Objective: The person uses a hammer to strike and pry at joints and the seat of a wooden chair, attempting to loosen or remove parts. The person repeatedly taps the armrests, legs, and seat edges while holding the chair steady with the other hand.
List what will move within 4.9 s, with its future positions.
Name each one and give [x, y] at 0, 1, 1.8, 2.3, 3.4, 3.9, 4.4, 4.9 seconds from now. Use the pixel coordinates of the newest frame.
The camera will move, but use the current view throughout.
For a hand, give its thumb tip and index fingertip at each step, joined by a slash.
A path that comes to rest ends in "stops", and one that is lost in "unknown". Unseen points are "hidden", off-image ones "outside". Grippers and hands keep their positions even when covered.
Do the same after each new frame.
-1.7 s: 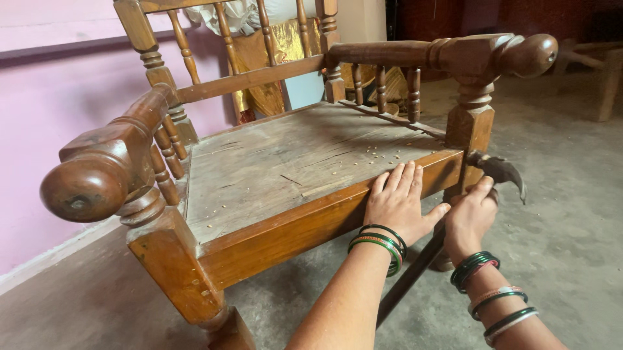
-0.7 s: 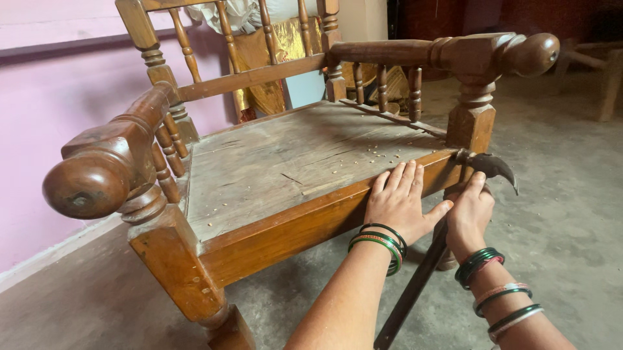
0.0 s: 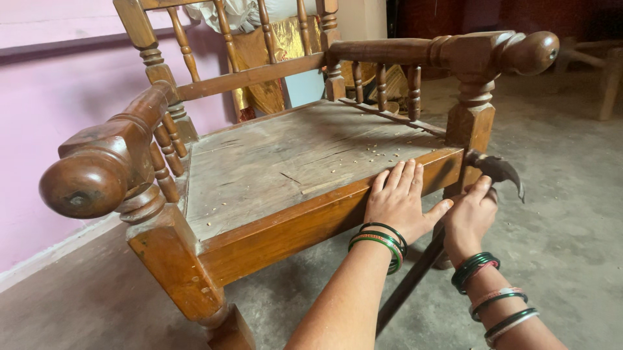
claw hammer with dark handle: [494, 169] [492, 167] [485, 126] [473, 134] [481, 131] [485, 126] [477, 133] [481, 135]
right hand: [489, 175]/[466, 190] [488, 174]/[464, 188] [477, 135]/[487, 147] [467, 145]/[480, 151] [477, 142]/[489, 149] [476, 140]/[490, 145] [474, 144]/[487, 152] [472, 144]/[487, 151]

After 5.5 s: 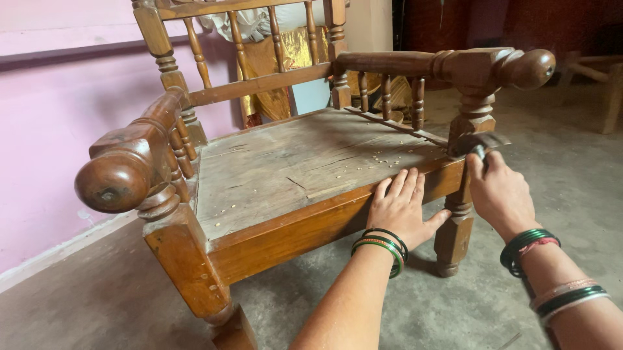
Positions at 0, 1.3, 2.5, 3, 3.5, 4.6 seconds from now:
claw hammer with dark handle: [477, 146] [475, 151] [453, 177] [441, 178] [437, 177] [469, 163]
left hand: [447, 214]/[417, 171] [447, 212]/[415, 172] [414, 216]/[388, 173] [413, 216]/[387, 174] [414, 219]/[388, 176] [433, 216]/[407, 168]
right hand: [472, 154]/[485, 159] [471, 160]/[480, 168] [445, 188]/[451, 190] [437, 191]/[441, 188] [433, 192]/[436, 190] [463, 173]/[469, 186]

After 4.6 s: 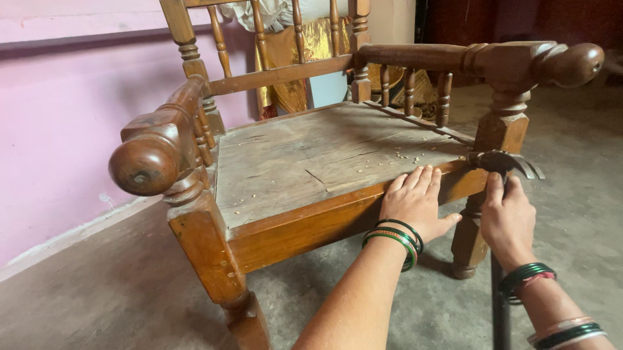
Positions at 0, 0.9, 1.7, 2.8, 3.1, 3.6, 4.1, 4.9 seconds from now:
claw hammer with dark handle: [500, 164] [488, 179] [447, 185] [394, 202] [381, 204] [399, 191] [474, 178] [463, 168]
left hand: [459, 218]/[433, 167] [449, 229]/[420, 170] [398, 241]/[365, 182] [374, 249]/[342, 192] [364, 245]/[329, 190] [364, 241]/[331, 189] [431, 255]/[416, 194] [412, 210]/[393, 186]
right hand: [494, 174]/[498, 188] [480, 192]/[482, 199] [437, 200]/[443, 204] [391, 216]/[402, 213] [380, 218]/[391, 216] [395, 206]/[398, 215] [472, 191]/[463, 212] [457, 178]/[455, 198]

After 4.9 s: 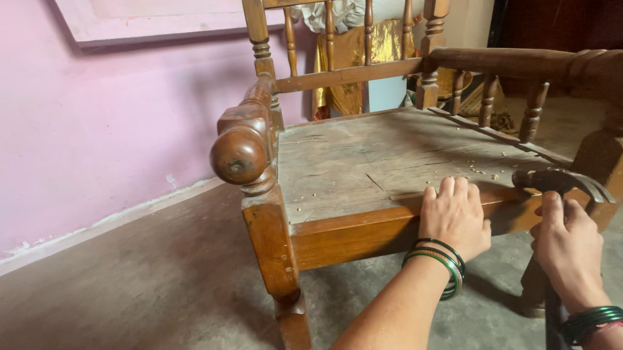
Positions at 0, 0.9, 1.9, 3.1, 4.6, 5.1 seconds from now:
claw hammer with dark handle: [557, 183] [600, 162] [574, 177] [560, 179] [612, 185] [603, 184]
left hand: [488, 224]/[467, 195] [488, 211]/[455, 188] [516, 182]/[512, 163] [456, 190]/[447, 175] [516, 176]/[523, 174] [532, 187]/[517, 172]
right hand: [549, 194]/[541, 216] [591, 174]/[580, 197] [569, 188]/[561, 209] [555, 191]/[550, 212] [606, 199]/[586, 219] [596, 194]/[580, 218]

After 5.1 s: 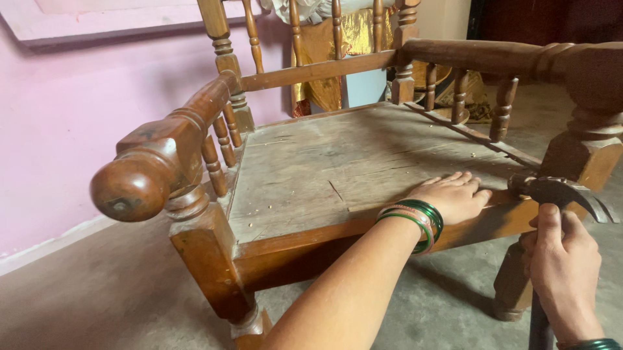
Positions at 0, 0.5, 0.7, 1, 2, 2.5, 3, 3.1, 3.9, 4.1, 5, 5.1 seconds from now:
claw hammer with dark handle: [555, 193] [497, 182] [466, 183] [458, 183] [436, 197] [432, 197] [424, 196] [425, 195] [430, 188] [433, 187] [417, 202] [416, 203]
thin wood sliver: hidden hidden hidden hidden hidden hidden hidden hidden [321, 213] [316, 240] hidden hidden
left hand: [488, 193]/[476, 176] [403, 214]/[381, 193] [375, 213]/[352, 198] [346, 232]/[348, 228] [335, 227]/[331, 216] [331, 221]/[335, 216] [327, 219]/[322, 218] [326, 216]/[327, 216] [335, 163]/[337, 175] [338, 195]/[344, 203] [333, 220]/[336, 211] [331, 218]/[334, 210]
right hand: [547, 204]/[533, 228] [496, 194]/[490, 214] [466, 198]/[462, 220] [456, 197]/[452, 215] [437, 210]/[431, 229] [435, 210]/[429, 230] [425, 211]/[421, 229] [425, 208]/[423, 229] [432, 204]/[426, 223] [436, 205]/[430, 222] [419, 217]/[414, 240] [417, 218]/[414, 240]

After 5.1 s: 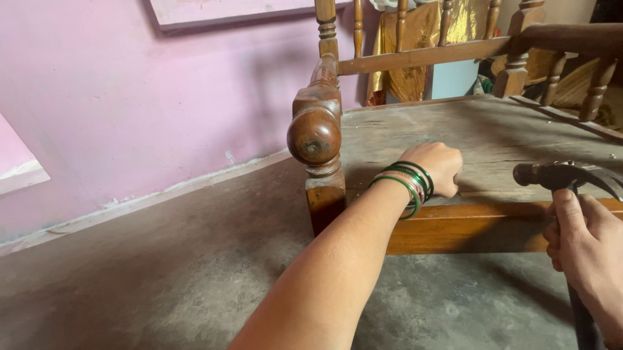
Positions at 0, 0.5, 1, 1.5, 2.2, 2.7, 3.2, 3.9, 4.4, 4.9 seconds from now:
claw hammer with dark handle: [561, 179] [558, 177] [561, 180] [556, 179] [564, 169] [547, 183] [544, 182] [537, 185] [539, 185] [543, 172]
left hand: [449, 189]/[451, 183] [452, 195]/[457, 183] [449, 192]/[449, 179] [443, 192]/[442, 187] [459, 188]/[462, 184] [441, 190]/[446, 184] [443, 192]/[449, 185] [441, 191]/[441, 182] [437, 183]/[441, 182] [443, 181]/[445, 182]
right hand: [563, 193]/[548, 219] [561, 193]/[546, 217] [561, 194]/[545, 219] [558, 194]/[542, 219] [564, 184]/[551, 209] [550, 199]/[534, 222] [549, 199]/[534, 221] [541, 202]/[531, 225] [541, 201]/[528, 223] [542, 187]/[529, 209]

